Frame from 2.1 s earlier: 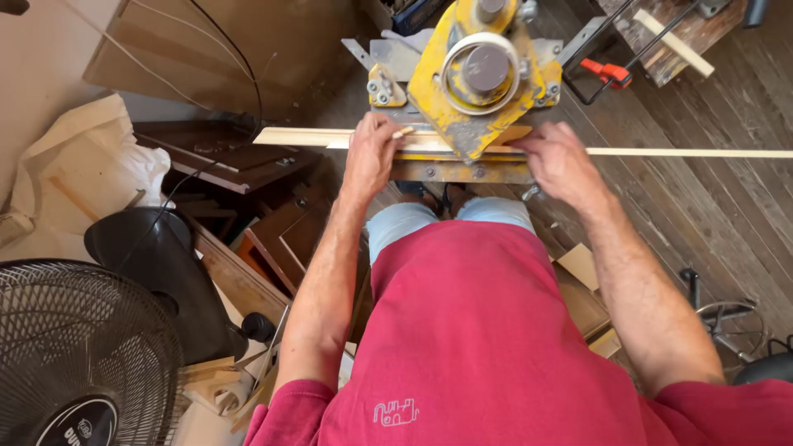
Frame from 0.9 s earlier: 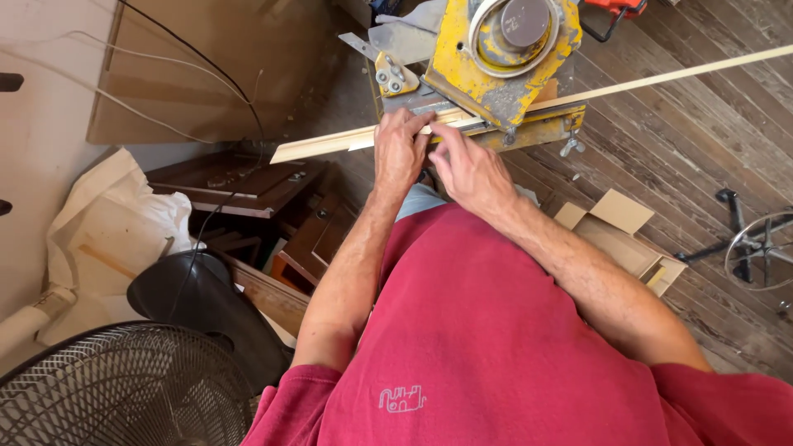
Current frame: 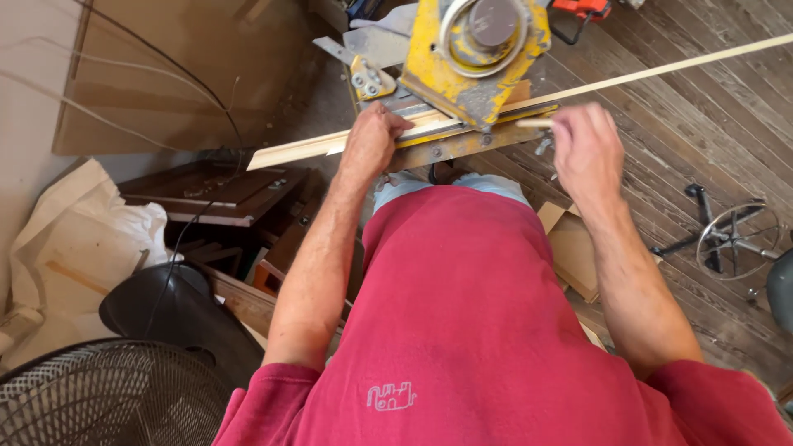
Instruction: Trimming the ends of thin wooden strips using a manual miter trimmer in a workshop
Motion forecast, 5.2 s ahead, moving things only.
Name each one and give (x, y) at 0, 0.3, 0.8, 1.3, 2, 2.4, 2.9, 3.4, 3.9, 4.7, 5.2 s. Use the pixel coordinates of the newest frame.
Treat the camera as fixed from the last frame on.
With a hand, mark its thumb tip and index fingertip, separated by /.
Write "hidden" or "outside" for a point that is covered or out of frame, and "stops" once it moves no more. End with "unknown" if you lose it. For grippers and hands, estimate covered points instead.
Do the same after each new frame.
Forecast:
long thin wooden strip: (613, 82) (651, 70) (624, 80) (621, 80) (624, 79) (621, 80) (602, 83) (586, 86) (580, 86) stops
right hand: (554, 125)/(557, 122) (530, 82)/(526, 90) (512, 107)/(510, 104) (508, 111)/(509, 104) (498, 122)/(496, 111) (495, 130)/(495, 113) (490, 131)/(499, 112) (492, 127)/(498, 108) (490, 124)/(493, 102) stops

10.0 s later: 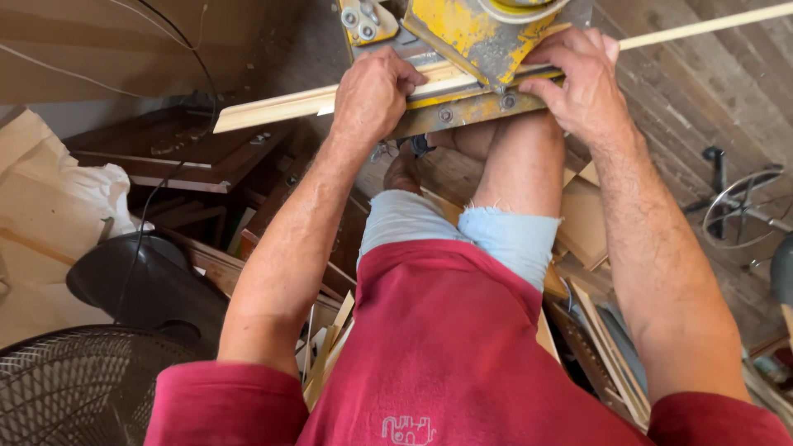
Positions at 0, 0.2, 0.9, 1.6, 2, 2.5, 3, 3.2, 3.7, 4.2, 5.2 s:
long thin wooden strip: (644, 40) (639, 42) (653, 43) (659, 37) (659, 51) (666, 42) (668, 37) (666, 34) (664, 34) (659, 36) (652, 33)
short mitered wooden strip: hidden hidden hidden (405, 93) (409, 100) (347, 71) (360, 82) (370, 77) (372, 75) stops
left hand: (402, 83)/(422, 79) (403, 85)/(421, 80) (406, 84)/(424, 80) (408, 85)/(426, 79) (420, 98)/(425, 96) (367, 70)/(376, 58) (363, 81)/(387, 66) (359, 75)/(384, 67) (352, 79)/(379, 68) (364, 74)/(388, 64) (360, 75)/(391, 60)
right hand: (515, 86)/(527, 66) (513, 88)/(527, 65) (518, 88)/(526, 63) (524, 92)/(527, 61) (526, 100)/(529, 72) (519, 93)/(532, 70) stops

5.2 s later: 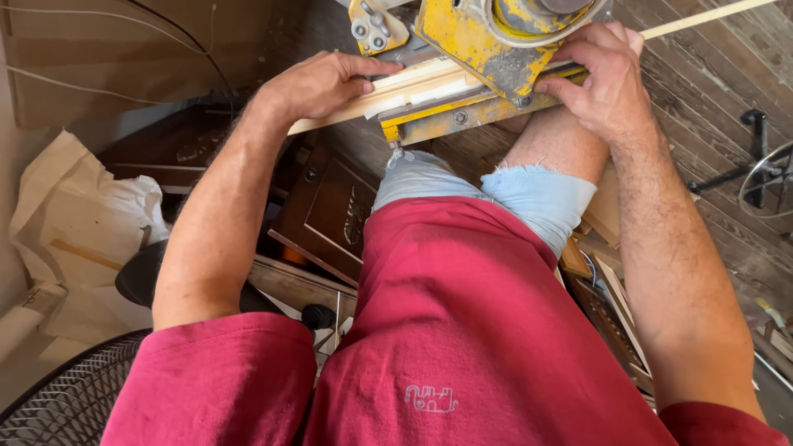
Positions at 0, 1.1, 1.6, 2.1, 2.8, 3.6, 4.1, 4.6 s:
long thin wooden strip: (672, 26) (672, 26) (670, 28) (670, 29) (664, 31) (655, 34) (653, 37) (569, 65)
short mitered wooden strip: (384, 82) (387, 81) (388, 82) (394, 81) (398, 77) (398, 77) (400, 77) (406, 76)
left hand: (370, 86)/(400, 67) (371, 85)/(397, 72) (378, 84)/(393, 60) (387, 73)/(388, 56) (395, 71)/(399, 68) (398, 73)/(403, 63) stops
right hand: (531, 91)/(552, 62) (535, 90)/(552, 63) (535, 89)/(553, 63) (536, 93)/(553, 64) (536, 87)/(560, 60) (551, 81)/(568, 67) (542, 86)/(562, 64) (541, 84)/(558, 62)

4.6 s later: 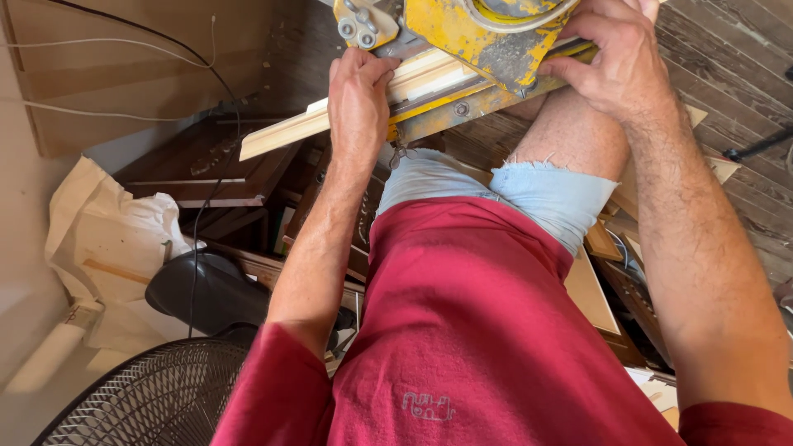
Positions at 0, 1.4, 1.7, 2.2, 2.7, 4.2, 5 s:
long thin wooden strip: (570, 42) (565, 42) (563, 43) (565, 42) (563, 42) (548, 48) outside
short mitered wooden strip: (396, 71) (396, 68) (395, 68) (395, 67) (395, 68) (399, 72) (371, 101)
left hand: (389, 69)/(395, 59) (388, 66)/(395, 58) (387, 67)/(396, 57) (388, 66)/(397, 58) (392, 66)/(394, 58) (388, 68)/(386, 73) (369, 115)/(367, 111)

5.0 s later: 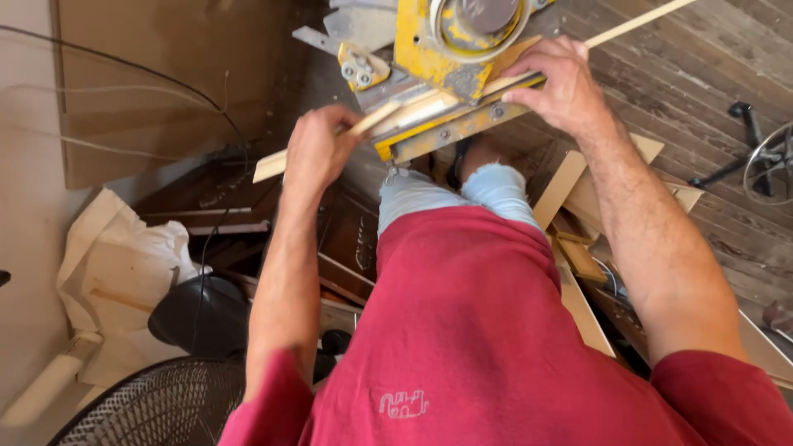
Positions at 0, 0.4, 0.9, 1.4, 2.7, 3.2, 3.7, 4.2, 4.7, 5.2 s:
long thin wooden strip: (613, 33) (637, 22) (658, 2) outside outside outside outside outside outside outside
short mitered wooden strip: (365, 124) (406, 215) (547, 145) (519, 124) (545, 87) (543, 87) (545, 87) stops
left hand: (364, 135)/(362, 132) (398, 230)/(395, 217) (559, 145)/(543, 146) (534, 107)/(539, 107) (590, 62)/(549, 53) (588, 61)/(549, 57) (588, 66)/(553, 58) (591, 60)/(549, 54) (588, 49)/(554, 55) (592, 56)/(553, 54)
right hand: (504, 102)/(508, 79) (514, 86)/(514, 75) (545, 74)/(542, 65) (594, 91)/(594, 84) (580, 19)/(550, 15) stops

